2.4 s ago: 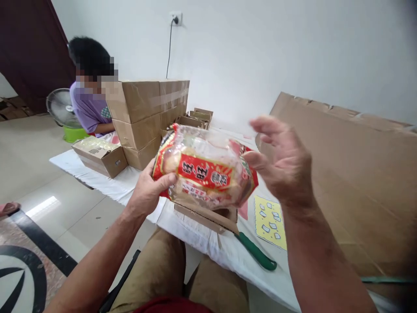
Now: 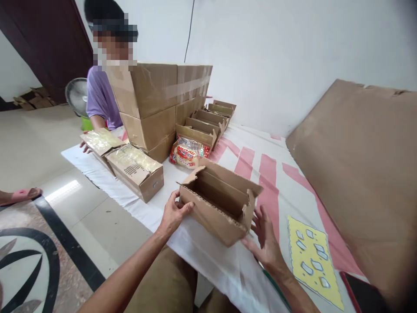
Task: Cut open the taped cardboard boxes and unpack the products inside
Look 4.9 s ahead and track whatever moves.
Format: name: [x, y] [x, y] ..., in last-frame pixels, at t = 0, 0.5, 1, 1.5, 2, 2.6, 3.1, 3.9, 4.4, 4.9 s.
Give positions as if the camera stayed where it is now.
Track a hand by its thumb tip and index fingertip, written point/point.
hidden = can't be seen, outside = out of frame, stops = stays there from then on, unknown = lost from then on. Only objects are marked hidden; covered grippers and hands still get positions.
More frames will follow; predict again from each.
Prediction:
open brown cardboard box: [218, 202] [208, 177] [190, 165] [185, 160] [191, 151] [197, 142] stops
taped cardboard box with printed label: [135, 172] [135, 172] [135, 172] [135, 172] [135, 172] [135, 172] [135, 172] [194, 213] [220, 226] [225, 228]
green utility knife: [277, 287] [277, 287] [277, 287] [277, 287] [277, 287] [277, 287] [277, 287] [277, 287] [276, 284] [315, 262]
left hand: [196, 202]/[189, 193] [182, 187]/[177, 181] [189, 189]/[177, 176] [188, 176]/[173, 168] [195, 163]/[181, 155] [203, 153]/[190, 146] unknown
right hand: [238, 235]/[257, 203] [226, 197]/[232, 171] unknown

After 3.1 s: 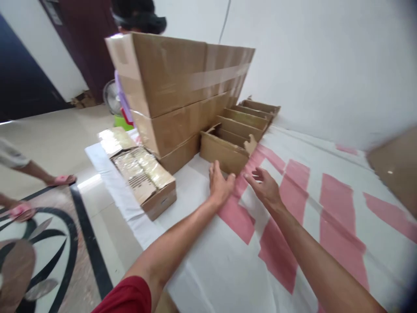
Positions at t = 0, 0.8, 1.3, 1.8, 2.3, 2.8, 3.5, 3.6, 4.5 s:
taped cardboard box with printed label: [145, 181] [206, 268] [251, 309] outside outside outside outside outside outside
right hand: [237, 174]/[246, 164] outside/[223, 249] outside outside [252, 306]/[241, 291] outside outside unknown

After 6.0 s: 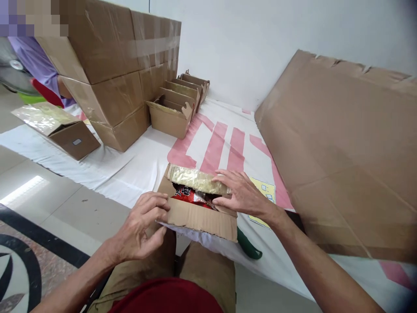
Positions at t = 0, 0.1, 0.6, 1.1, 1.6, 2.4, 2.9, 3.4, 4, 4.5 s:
taped cardboard box with printed label: [199, 203] [201, 205] [199, 203] [200, 199] [200, 193] [196, 197] [194, 196] [193, 198] [192, 197] [205, 199]
scrap of clear tape: hidden hidden hidden [212, 165] [247, 151] hidden hidden hidden hidden hidden
left hand: [164, 221]/[169, 223] [167, 221]/[169, 223] [173, 177]/[175, 158] [192, 169]/[191, 163] [189, 166]/[186, 165] [184, 171]/[180, 163] [184, 169]/[180, 161] [178, 173]/[178, 164] [179, 171]/[177, 160] [188, 165]/[184, 160]
right hand: [215, 197]/[211, 182] [212, 196]/[208, 180] [218, 175]/[213, 177] [213, 162]/[213, 168] [254, 147]/[252, 152] [372, 303]/[359, 298] [373, 299]/[365, 301] [365, 297]/[365, 306] outside [245, 191]/[237, 191]

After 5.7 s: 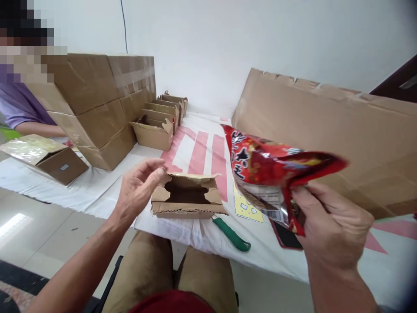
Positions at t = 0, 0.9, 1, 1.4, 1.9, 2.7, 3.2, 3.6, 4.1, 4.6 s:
taped cardboard box with printed label: [188, 195] [188, 195] [188, 195] [188, 195] [188, 195] [183, 187] [157, 155] [146, 153] [146, 145] [153, 136]
red snack packet: [280, 174] [167, 114] [155, 126] [147, 143] [149, 144] [146, 137] [146, 137] [146, 137] [146, 137] hidden
left hand: [163, 167]/[164, 161] [135, 118]/[126, 114] [134, 129]/[124, 129] [137, 143]/[134, 143] [152, 156]/[148, 146] [159, 192]/[155, 188] [141, 160]/[130, 155] [154, 171]/[140, 161] [156, 159]/[141, 154] [162, 146]/[148, 142]
right hand: [289, 184]/[288, 181] [177, 119]/[180, 108] [167, 132]/[167, 124] [152, 144]/[155, 144] [174, 145]/[175, 144] [201, 199]/[208, 169] [172, 160]/[182, 142] [156, 155]/[168, 138] [155, 153]/[168, 133] unknown

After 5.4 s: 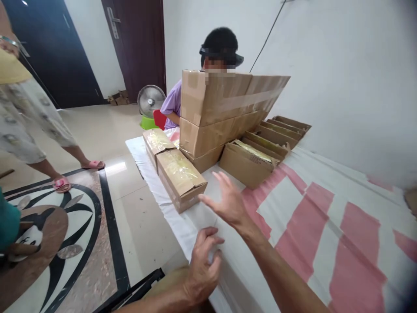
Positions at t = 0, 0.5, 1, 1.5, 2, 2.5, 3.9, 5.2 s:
green utility knife: outside outside outside outside [275, 288] [272, 289] outside outside
plain taped cardboard box: [180, 178] [211, 232] outside outside outside outside outside outside
left hand: [219, 252]/[227, 243] [176, 233]/[175, 215] [231, 264]/[237, 246] [232, 245]/[238, 235] [226, 243]/[236, 239] [230, 249]/[237, 246] [211, 287]/[217, 285] [231, 298]/[230, 252]
right hand: [201, 195]/[212, 175] [236, 270]/[229, 214] outside outside [287, 299]/[277, 290] [293, 306]/outside outside outside/[291, 264]

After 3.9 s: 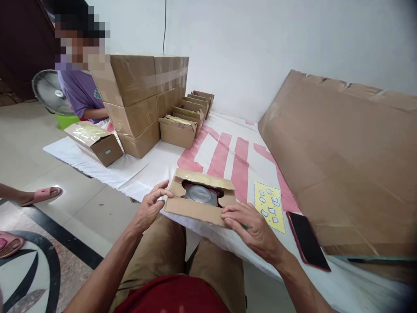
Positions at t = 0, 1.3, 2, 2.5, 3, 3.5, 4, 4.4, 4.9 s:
plain taped cardboard box: [199, 198] [204, 199] [207, 195] [207, 195] [207, 195] [207, 195] [207, 195] [176, 160] [166, 147]
pastel wet wipes pack: [199, 195] [192, 178] [213, 185] [239, 64] [179, 116] [171, 140] [168, 132] [168, 132] hidden
left hand: [167, 200]/[171, 198] [181, 201]/[175, 180] [183, 167]/[186, 165] [194, 45]/[199, 61] [164, 113]/[164, 119] [160, 137]/[160, 140] [161, 192]/[166, 180] [161, 170]/[156, 167] [167, 165]/[155, 159]
right hand: [228, 213]/[222, 216] [204, 189]/[200, 167] [233, 212]/[246, 137] [270, 82]/[291, 25] [194, 130]/[195, 113] [178, 146]/[179, 141] [246, 190]/[235, 172] [192, 182]/[199, 157] [179, 166]/[193, 144]

